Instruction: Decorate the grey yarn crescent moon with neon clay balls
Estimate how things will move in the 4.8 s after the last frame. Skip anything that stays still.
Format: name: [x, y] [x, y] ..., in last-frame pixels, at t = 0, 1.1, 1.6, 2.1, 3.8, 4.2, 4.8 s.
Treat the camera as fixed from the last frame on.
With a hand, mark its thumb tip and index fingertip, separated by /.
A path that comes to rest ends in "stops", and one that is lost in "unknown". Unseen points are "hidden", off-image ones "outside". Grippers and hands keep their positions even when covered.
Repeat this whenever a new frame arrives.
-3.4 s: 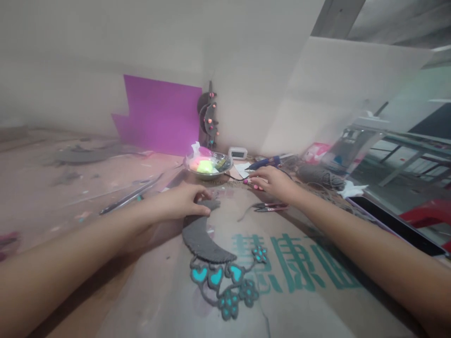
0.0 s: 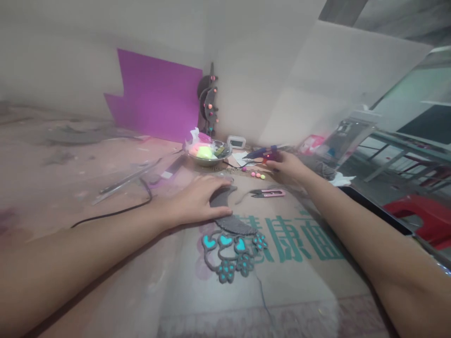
grey yarn crescent moon with hanging charms: [225, 216] [225, 216] [224, 206] [223, 202] [240, 178] [229, 175] [227, 172]
blue hot glue gun: [266, 155] [307, 184] [292, 206] [295, 199] [302, 186] [310, 184] [316, 159]
left hand: [231, 210]/[233, 184] [229, 207]/[233, 193] [231, 210]/[228, 178] [230, 196]/[225, 166] [246, 203]/[248, 194] [230, 182]/[224, 192] [229, 183]/[226, 187]
right hand: [266, 163]/[268, 157] [294, 195]/[295, 206] [280, 217]/[283, 228] [281, 205]/[280, 219] [277, 201]/[272, 201] [284, 191]/[280, 192] [301, 163]/[302, 171]

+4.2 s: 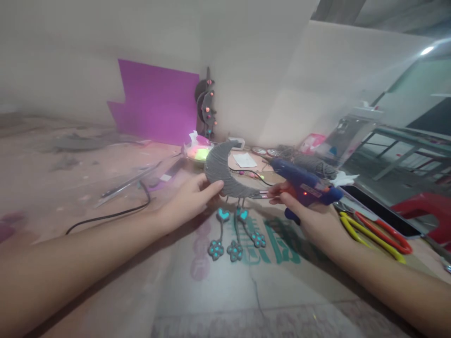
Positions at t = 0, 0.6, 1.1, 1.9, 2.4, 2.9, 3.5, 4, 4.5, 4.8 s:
grey yarn crescent moon with hanging charms: [222, 176] [221, 174] [222, 174] [235, 181] [239, 195] [247, 188] [225, 184] [233, 188] stops
blue hot glue gun: [304, 183] [314, 158] [266, 152] [263, 154] stops
left hand: [226, 183]/[221, 193] [225, 184]/[224, 188] [228, 183]/[225, 187] [236, 197]/[237, 191] [230, 189]/[229, 199] unknown
right hand: [280, 190]/[276, 192] [299, 162]/[301, 171] [258, 156]/[262, 155] [254, 194]/[250, 191] [247, 209]/[252, 215] [255, 197]/[256, 201] [271, 183]/[267, 182] [269, 200]/[258, 196] unknown

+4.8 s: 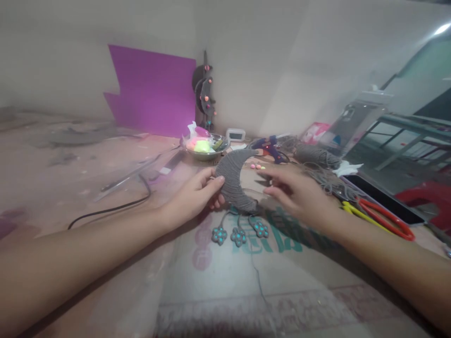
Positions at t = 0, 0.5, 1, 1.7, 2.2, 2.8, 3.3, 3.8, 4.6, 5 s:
grey yarn crescent moon with hanging charms: [230, 179] [233, 187] [234, 190] [234, 189] [233, 185] [232, 190] [234, 193] [231, 180] [234, 188] [238, 193]
pink thread snips: [266, 182] [253, 193] [252, 195] [251, 196] [255, 193] [252, 192] [249, 193] [254, 196] [255, 190] [255, 193]
left hand: [225, 179]/[225, 184] [229, 182]/[227, 188] [229, 185]/[227, 192] [229, 184]/[230, 190] [228, 181]/[228, 187] [230, 181]/[226, 188] [232, 185]/[227, 193] [228, 180]/[224, 186] [234, 188]/[231, 191] [233, 195]/[229, 198]
right hand: [268, 184]/[258, 169] [257, 198]/[250, 189] [254, 201]/[247, 190] [254, 201]/[247, 194] [260, 197]/[250, 188] [255, 198]/[247, 189] [255, 200]/[248, 193] [258, 202]/[253, 190] [260, 197]/[254, 187] [254, 198]/[249, 189]

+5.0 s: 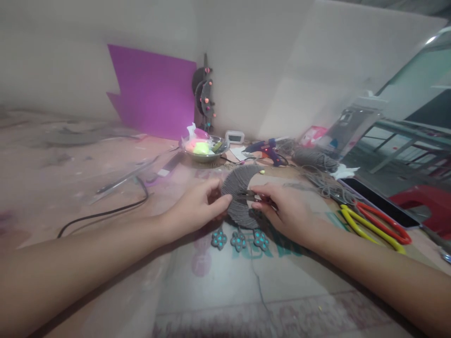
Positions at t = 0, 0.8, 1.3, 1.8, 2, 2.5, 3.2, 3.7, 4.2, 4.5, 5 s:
grey yarn crescent moon with hanging charms: [237, 196] [237, 198] [238, 198] [237, 198] [237, 198] [237, 208] [243, 211] [233, 206] stops
pink thread snips: [255, 197] [252, 196] [254, 196] [265, 182] [261, 185] [260, 188] [285, 166] [266, 188] [251, 209] stops
left hand: [232, 199]/[229, 202] [234, 202]/[233, 204] [235, 202]/[234, 202] [235, 199]/[231, 201] [237, 199]/[229, 203] [233, 200]/[235, 199] [240, 211]/[238, 208] [232, 189]/[228, 199] [229, 184]/[226, 196] stops
right hand: [254, 202]/[249, 192] [255, 202]/[249, 195] [256, 201]/[249, 194] [268, 190]/[263, 177] [265, 192]/[260, 180] [263, 193]/[259, 184] [270, 174]/[266, 174] [269, 193]/[255, 189] [255, 215]/[246, 205] [254, 217]/[244, 208] [255, 211]/[247, 208]

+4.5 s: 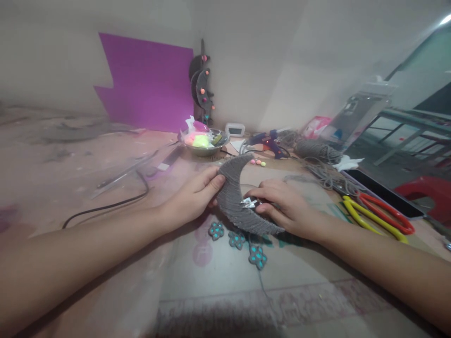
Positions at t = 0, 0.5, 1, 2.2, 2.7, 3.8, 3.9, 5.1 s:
grey yarn crescent moon with hanging charms: [231, 198] [231, 198] [230, 193] [231, 196] [231, 191] [227, 162] [232, 159] [215, 162]
pink thread snips: [250, 203] [252, 203] [252, 199] [250, 199] [277, 176] [279, 176] [283, 174] [254, 187]
left hand: [230, 176]/[224, 189] [230, 177]/[225, 189] [228, 177]/[226, 187] [229, 178]/[235, 176] [226, 175]/[227, 185] [236, 192]/[238, 195] [234, 189]/[233, 195] [228, 176]/[227, 183]
right hand: [255, 208]/[245, 200] [256, 202]/[248, 200] [256, 203]/[249, 195] [254, 201]/[248, 195] [265, 181]/[261, 179] [259, 181]/[263, 188] [262, 177]/[266, 188] [260, 195]/[248, 181]

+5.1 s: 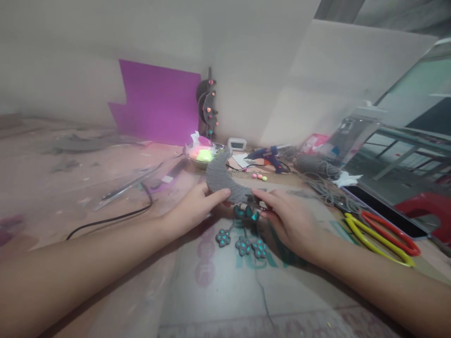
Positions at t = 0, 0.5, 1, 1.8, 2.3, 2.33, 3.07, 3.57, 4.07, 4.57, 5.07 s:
grey yarn crescent moon with hanging charms: [219, 177] [222, 180] [222, 180] [221, 177] [222, 178] [222, 178] [221, 178] [223, 181] [231, 188] [239, 184] [248, 176]
pink thread snips: [258, 203] hidden hidden [256, 202] [255, 204] [255, 204] [264, 203] [255, 205] [273, 201] [274, 209] [277, 200]
left hand: [232, 191]/[230, 198] [233, 192]/[228, 201] [233, 191]/[232, 199] [233, 190]/[235, 195] [234, 191]/[235, 196] [234, 191]/[234, 197] [235, 190]/[233, 198] [237, 194]/[237, 198] [239, 197]/[238, 204] [240, 207]/[235, 218] [225, 182]/[223, 193]

